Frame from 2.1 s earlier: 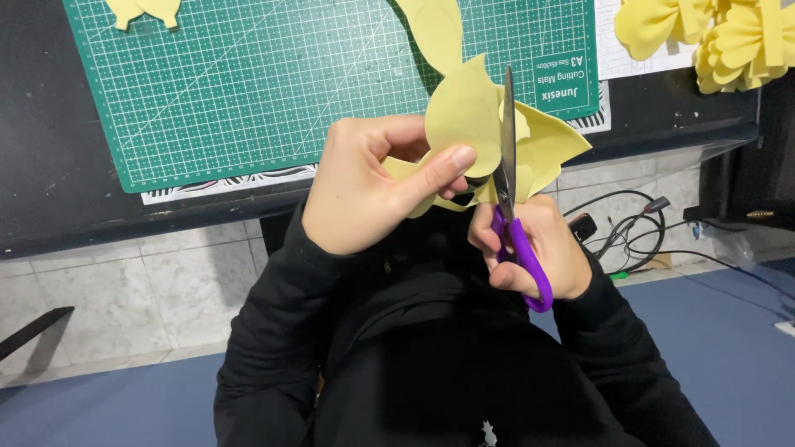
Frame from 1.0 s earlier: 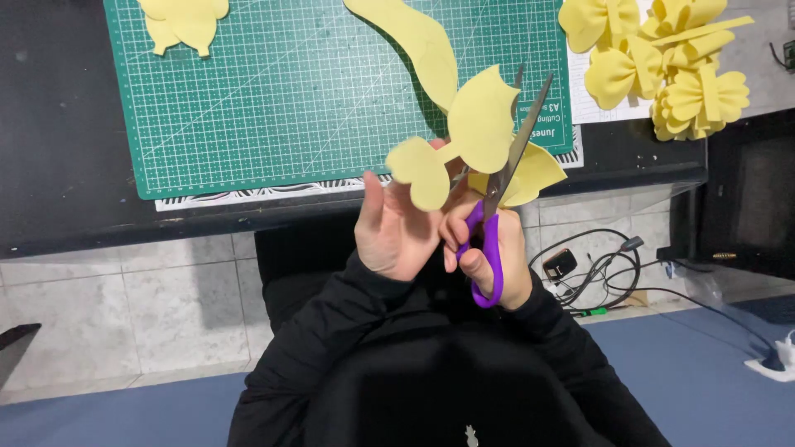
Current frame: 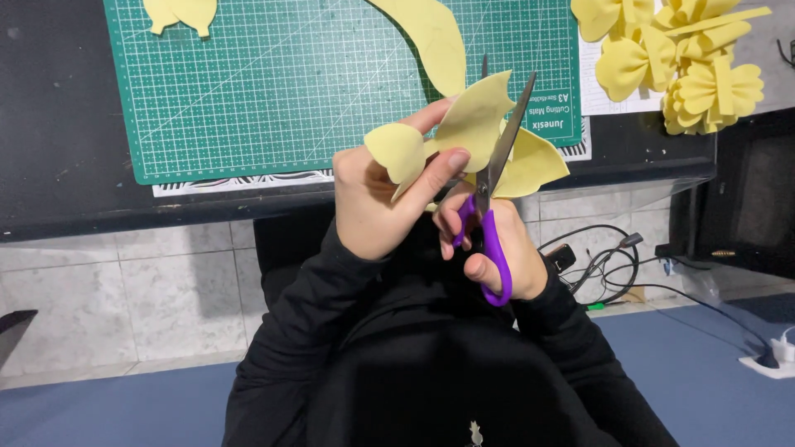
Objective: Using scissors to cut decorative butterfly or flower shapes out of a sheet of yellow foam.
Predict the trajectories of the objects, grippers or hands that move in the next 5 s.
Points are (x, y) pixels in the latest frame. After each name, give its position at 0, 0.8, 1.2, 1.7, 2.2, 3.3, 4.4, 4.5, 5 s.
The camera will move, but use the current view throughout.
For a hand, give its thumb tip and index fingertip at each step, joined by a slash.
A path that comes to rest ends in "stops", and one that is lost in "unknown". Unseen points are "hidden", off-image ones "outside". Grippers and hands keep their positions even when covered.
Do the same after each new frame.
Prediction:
purple-handled scissors: (483, 192) (494, 206) (497, 204) (507, 208) (506, 208) (485, 188) (474, 186) (473, 187) (482, 181)
yellow foam sheet with traced outlines: (529, 161) (534, 164) (540, 159) (543, 158) (544, 153) (518, 148) (507, 163) (509, 165) (513, 153)
yellow foam butterfly cutout: (435, 143) (434, 142) (440, 149) (444, 152) (446, 155) (452, 160) (446, 157) (443, 159) (450, 156)
left hand: (462, 161)/(447, 107) (462, 170)/(454, 94) (467, 179)/(461, 97) (469, 181)/(458, 65) (470, 183)/(456, 58) (464, 172)/(455, 147) (454, 156)/(457, 149) (458, 156)/(457, 145) (458, 149)/(464, 146)
right hand: (463, 267)/(457, 238) (470, 282)/(484, 257) (492, 288)/(488, 247) (497, 293)/(513, 254) (495, 288)/(512, 245) (464, 268)/(458, 229) (453, 260)/(434, 242) (445, 262)/(436, 242) (467, 264)/(440, 224)

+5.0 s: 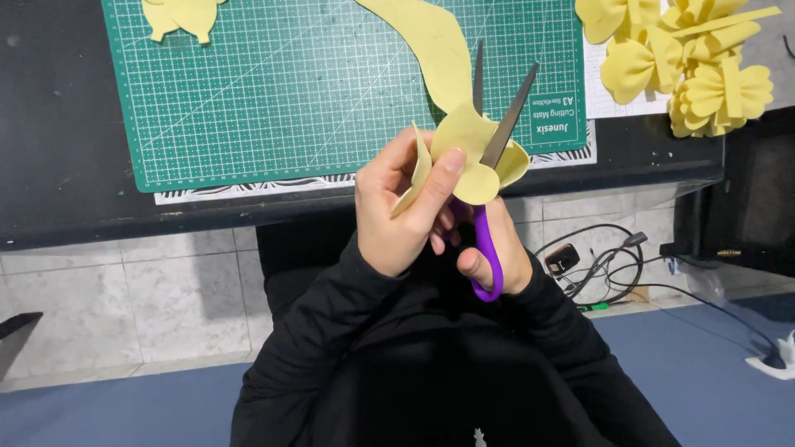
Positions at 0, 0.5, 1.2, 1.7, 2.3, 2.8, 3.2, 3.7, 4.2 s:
purple-handled scissors: (481, 186) (488, 198) (495, 205) (503, 205) (502, 208) (484, 199) (482, 198) (485, 203) (491, 198)
yellow foam sheet with traced outlines: (512, 159) (507, 166) (510, 165) (507, 168) (505, 171) (505, 175) (502, 176) (504, 174) (510, 168)
yellow foam butterfly cutout: (447, 161) (442, 165) (440, 174) (437, 179) (439, 180) (452, 185) (446, 185) stops
left hand: (455, 155)/(462, 151) (462, 158)/(462, 162) (455, 174)/(460, 166) (452, 177)/(453, 176) (459, 161)/(456, 159) (465, 175)/(459, 176) (461, 170)/(458, 170) (455, 168)/(453, 169) (460, 170)/(453, 178)
right hand: (466, 272)/(438, 230) (477, 289)/(470, 251) (489, 287)/(495, 253) (498, 296)/(515, 253) (490, 293)/(511, 255) (470, 282)/(451, 253) (474, 278)/(455, 251) (472, 281)/(474, 259) (483, 279)/(483, 247)

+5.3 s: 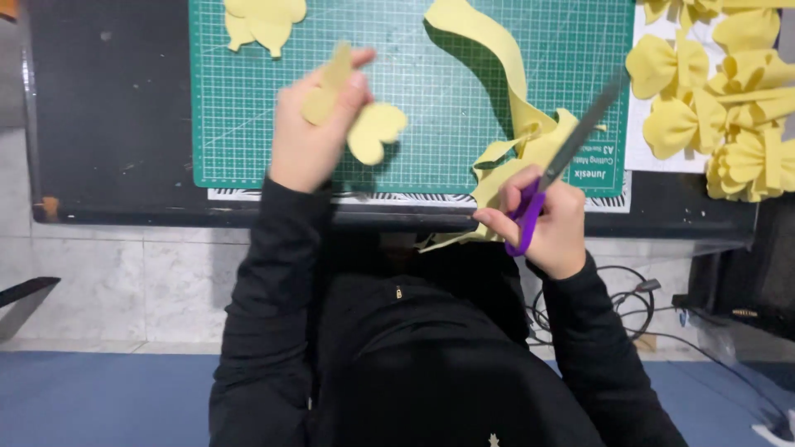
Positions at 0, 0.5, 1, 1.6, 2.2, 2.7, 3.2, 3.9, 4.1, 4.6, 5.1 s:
purple-handled scissors: (547, 178) (611, 192) (611, 169) (598, 178) (602, 174) (612, 191) (539, 238) (646, 172) (642, 150) (626, 166) (490, 270)
yellow foam sheet with traced outlines: (522, 159) (522, 159) (523, 164) (499, 150) (445, 191) (454, 159) (477, 153) (377, 91) (373, 88) (384, 88) (443, 163)
yellow foam butterfly cutout: (353, 112) (278, 9) stops
left hand: (363, 81)/(369, 58) outside (497, 197)/(484, 161) (481, 176)/(463, 166) (454, 230)/(452, 171) (464, 163)/(448, 103) (487, 161)/(484, 93) (398, 75)/(398, 45) (395, 74)/(392, 43) (394, 84)/(383, 58) (454, 164)/(429, 107)
right hand: (477, 215)/(509, 212) (544, 235)/(549, 223) (528, 207)/(545, 202) (513, 228)/(537, 198) (516, 198)/(547, 208) (551, 235)/(548, 224) (493, 284)/(492, 263) (628, 236)/(592, 203) (636, 208)/(582, 169) (601, 224)/(560, 176) (495, 338)/(464, 309)

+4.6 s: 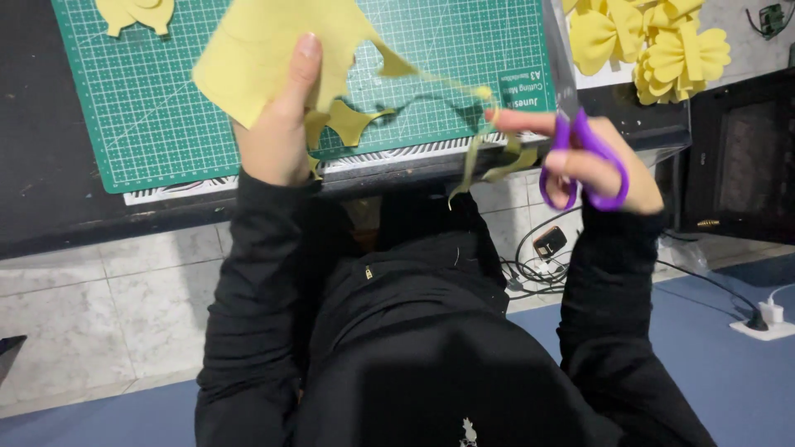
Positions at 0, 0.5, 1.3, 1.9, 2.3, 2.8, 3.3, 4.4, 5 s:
purple-handled scissors: (568, 102) (450, 232) (447, 193) (453, 193) (528, 153) (505, 135) (468, 212) (456, 207) (460, 211)
yellow foam sheet with traced outlines: (283, 52) (361, 127) (377, 169) (379, 165) (390, 158) (385, 141) (368, 122) (374, 119) (378, 120)
left hand: (309, 52)/(293, 25) (390, 128)/(353, 71) (406, 168)/(366, 119) (430, 161)/(393, 128) (436, 189)/(408, 141) (442, 186)/(407, 111) (409, 167)/(386, 96) (416, 170)/(405, 112) (420, 171)/(396, 89)
right hand: (553, 166)/(506, 124) (461, 299)/(434, 277) (430, 251)/(416, 237) (424, 251)/(432, 244) (479, 180)/(476, 179) (449, 180)/(459, 180) (452, 277)/(455, 255) (433, 276)/(454, 252) (435, 278)/(456, 255)

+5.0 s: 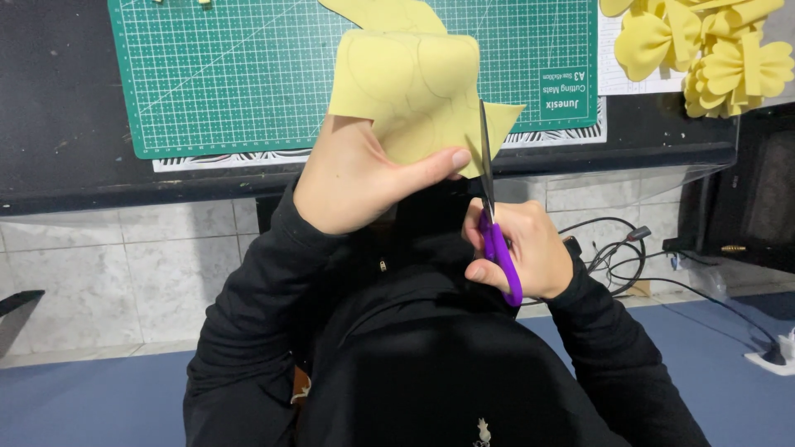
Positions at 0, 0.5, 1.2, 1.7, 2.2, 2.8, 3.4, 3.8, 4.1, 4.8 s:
purple-handled scissors: (489, 205) (488, 199) (486, 195) (492, 194) (497, 196) (498, 200) (504, 200) (507, 205) stops
yellow foam sheet with traced outlines: (416, 99) (411, 104) (403, 122) (408, 113) (407, 107) (417, 100) (418, 97) (424, 93) (424, 94) (435, 102)
left hand: (455, 159)/(440, 67) (466, 163)/(450, 115) (466, 162)/(463, 165) (469, 169)/(469, 153) (463, 170)/(450, 129) (467, 169)/(453, 119) (469, 171)/(453, 109) (463, 174)/(456, 113) (462, 176)/(455, 108) (464, 180)/(456, 120)
right hand: (457, 272)/(479, 250) (472, 273)/(462, 239) (478, 263)/(454, 243) (482, 271)/(462, 239) (484, 270)/(480, 248) (485, 276)/(471, 247) (494, 279)/(491, 254) (493, 286)/(508, 262) (495, 292)/(507, 264) (504, 291)/(517, 258)

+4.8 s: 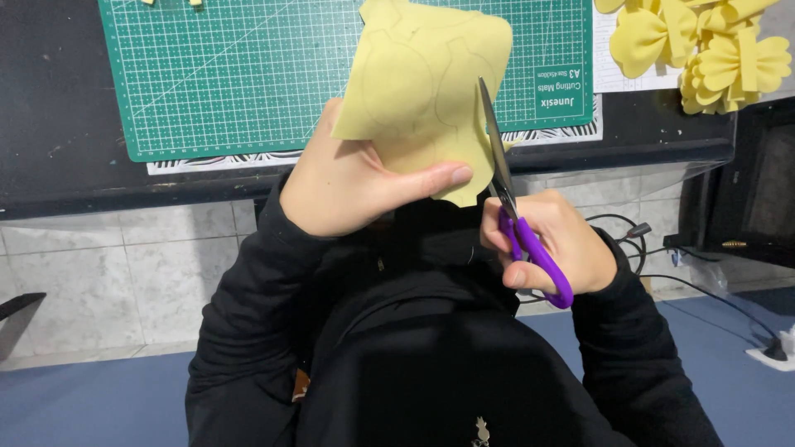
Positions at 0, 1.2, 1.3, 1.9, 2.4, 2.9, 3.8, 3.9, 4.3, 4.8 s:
purple-handled scissors: (508, 202) (513, 206) (513, 206) (515, 207) (517, 209) (516, 207) (494, 212) stops
yellow foam sheet with traced outlines: (429, 97) (442, 105) (445, 105) (456, 113) (460, 119) (465, 112) (450, 134) (453, 138) (451, 136) (445, 134)
left hand: (458, 175)/(450, 115) (458, 183)/(454, 133) (458, 183)/(455, 136) (462, 195)/(462, 147) (463, 202)/(468, 147) (462, 173)/(455, 143) (457, 191)/(443, 134) (458, 192)/(447, 129) (459, 192)/(448, 131) (465, 201)/(449, 121)
right hand: (499, 286)/(513, 254) (512, 291)/(530, 249) (514, 293)/(532, 249) (523, 301)/(541, 247) (525, 303)/(552, 251) (515, 292)/(526, 257) (471, 288)/(460, 256) (474, 292)/(466, 261) (470, 285)/(468, 265) (467, 278)/(468, 261)

